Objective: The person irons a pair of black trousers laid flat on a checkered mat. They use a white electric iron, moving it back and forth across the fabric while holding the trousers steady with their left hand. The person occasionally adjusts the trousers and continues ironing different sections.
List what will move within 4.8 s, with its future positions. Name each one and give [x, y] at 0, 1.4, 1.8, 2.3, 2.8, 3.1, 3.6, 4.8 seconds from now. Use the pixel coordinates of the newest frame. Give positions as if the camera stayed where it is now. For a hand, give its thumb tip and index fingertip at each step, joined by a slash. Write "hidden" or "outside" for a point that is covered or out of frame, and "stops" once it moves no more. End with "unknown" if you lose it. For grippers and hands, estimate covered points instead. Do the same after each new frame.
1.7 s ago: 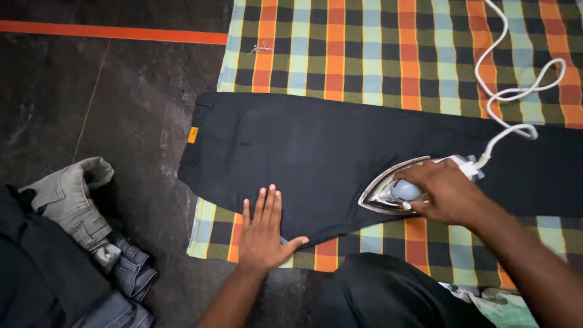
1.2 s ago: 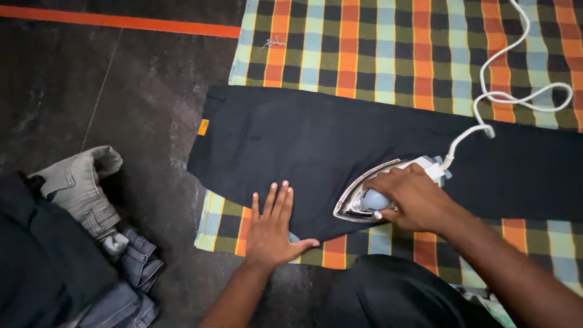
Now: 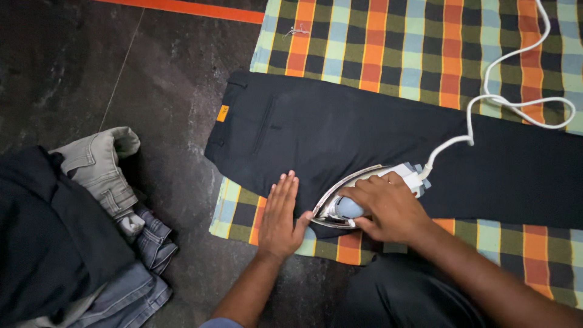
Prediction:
white electric iron: [366, 197] [357, 200] [379, 182] [371, 188] [387, 173] [364, 169] [354, 182] [353, 190]
left hand: [312, 211]/[293, 177] [282, 192]/[275, 169] [281, 192]/[274, 169] [280, 191]/[274, 168] [286, 192]/[272, 168] [281, 190]/[272, 168] [296, 198]/[268, 167] [285, 191]/[268, 167]
right hand: [359, 224]/[340, 190] [350, 226]/[335, 192] [360, 191]/[365, 158] [360, 207]/[353, 173] [369, 168]/[379, 145] [348, 174]/[351, 144] [343, 198]/[337, 165] [348, 219]/[327, 186]

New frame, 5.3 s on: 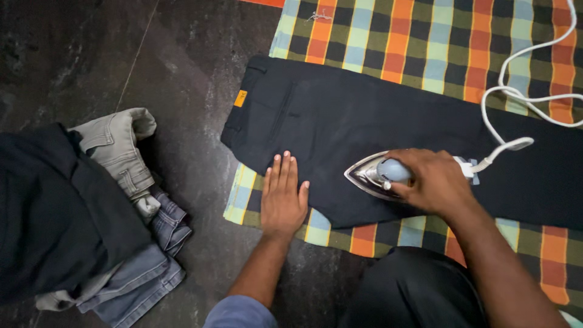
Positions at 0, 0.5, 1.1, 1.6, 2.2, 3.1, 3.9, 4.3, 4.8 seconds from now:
white electric iron: [405, 175] [389, 188] [401, 183] [408, 188] [407, 186] [415, 177] [433, 173] [430, 173] [426, 171]
right hand: [393, 190]/[388, 156] [378, 219]/[361, 187] [389, 207]/[377, 174] [399, 220]/[386, 185] [394, 216]/[381, 182] [405, 205]/[389, 172] [417, 198]/[404, 161] [412, 195]/[402, 159] [406, 193]/[396, 156]

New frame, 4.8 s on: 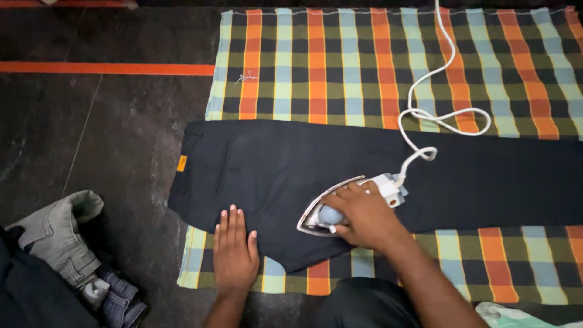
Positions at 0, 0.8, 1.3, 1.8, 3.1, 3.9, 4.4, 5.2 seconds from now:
white electric iron: [348, 208] [350, 208] [356, 198] [373, 188] [382, 189] [387, 184] [383, 180] [377, 161]
left hand: [253, 232]/[237, 210] [289, 211]/[284, 187] [287, 217]/[282, 194] [286, 217]/[282, 194] [286, 218]/[283, 193] [284, 218]/[281, 194] stops
right hand: [336, 231]/[321, 198] [332, 232]/[324, 201] [336, 215]/[331, 183] [353, 199]/[353, 168] [365, 195]/[364, 165] [369, 192]/[367, 161] [366, 185]/[363, 157] [360, 159]/[361, 133]

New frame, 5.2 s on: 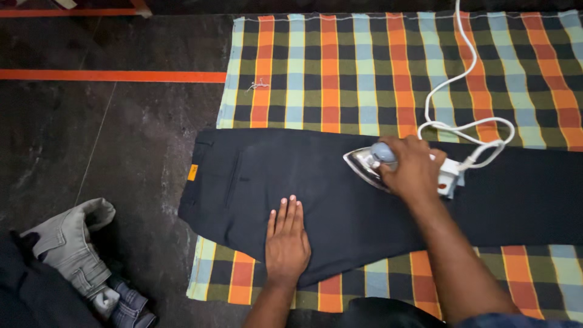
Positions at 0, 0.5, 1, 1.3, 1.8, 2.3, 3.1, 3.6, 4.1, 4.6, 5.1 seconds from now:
white electric iron: [399, 169] [384, 191] [424, 184] [416, 179] [401, 198] [398, 199] [400, 202] [391, 194] [391, 208] [385, 208] [374, 205]
right hand: [381, 167]/[382, 141] [377, 207]/[357, 180] [404, 183]/[409, 155] [395, 164]/[415, 143] [387, 180]/[404, 154] [381, 179]/[395, 153] [383, 184]/[397, 156] [376, 174]/[389, 150] [374, 190]/[387, 164] [367, 195]/[377, 165] [357, 191]/[367, 162]

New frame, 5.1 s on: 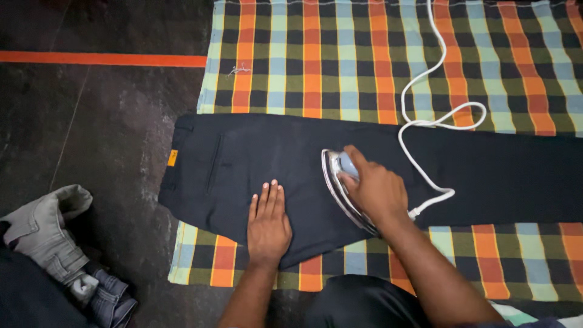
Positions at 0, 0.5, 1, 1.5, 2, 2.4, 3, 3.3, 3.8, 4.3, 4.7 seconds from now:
white electric iron: [356, 190] [355, 193] [355, 192] [357, 197] [358, 198] [359, 201] [357, 205] [353, 201] [352, 202] [352, 205] [357, 208]
right hand: [339, 176]/[349, 146] [338, 181]/[347, 152] [337, 182]/[343, 155] [339, 187]/[344, 158] [339, 189]/[343, 159] [339, 193]/[344, 163] [338, 197]/[342, 167] [334, 193]/[339, 164] [335, 195]/[339, 167] [335, 198]/[339, 169] [337, 202]/[340, 171]

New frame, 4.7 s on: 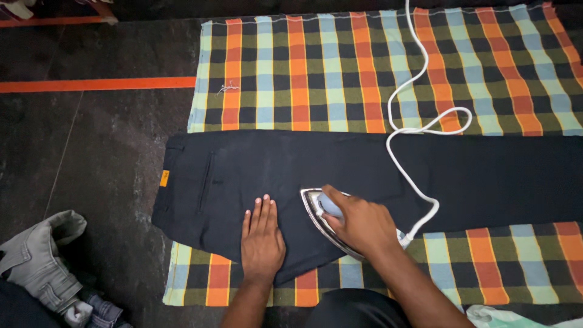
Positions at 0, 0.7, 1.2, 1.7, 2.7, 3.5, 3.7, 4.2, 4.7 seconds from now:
white electric iron: [344, 220] [340, 218] [336, 217] [347, 208] [375, 206] [378, 197] [381, 193] [388, 195] [397, 195]
left hand: [275, 226]/[270, 200] [274, 225]/[270, 199] [273, 225]/[269, 199] [274, 225]/[269, 200] [283, 225]/[277, 200] [336, 171]/[323, 149] stops
right hand: [324, 215]/[326, 184] [321, 213]/[322, 182] [319, 212]/[321, 182] [330, 198]/[334, 169] [360, 187]/[375, 162] [364, 177]/[382, 152] [370, 174]/[390, 149] [378, 175]/[400, 151] [386, 176]/[409, 151]

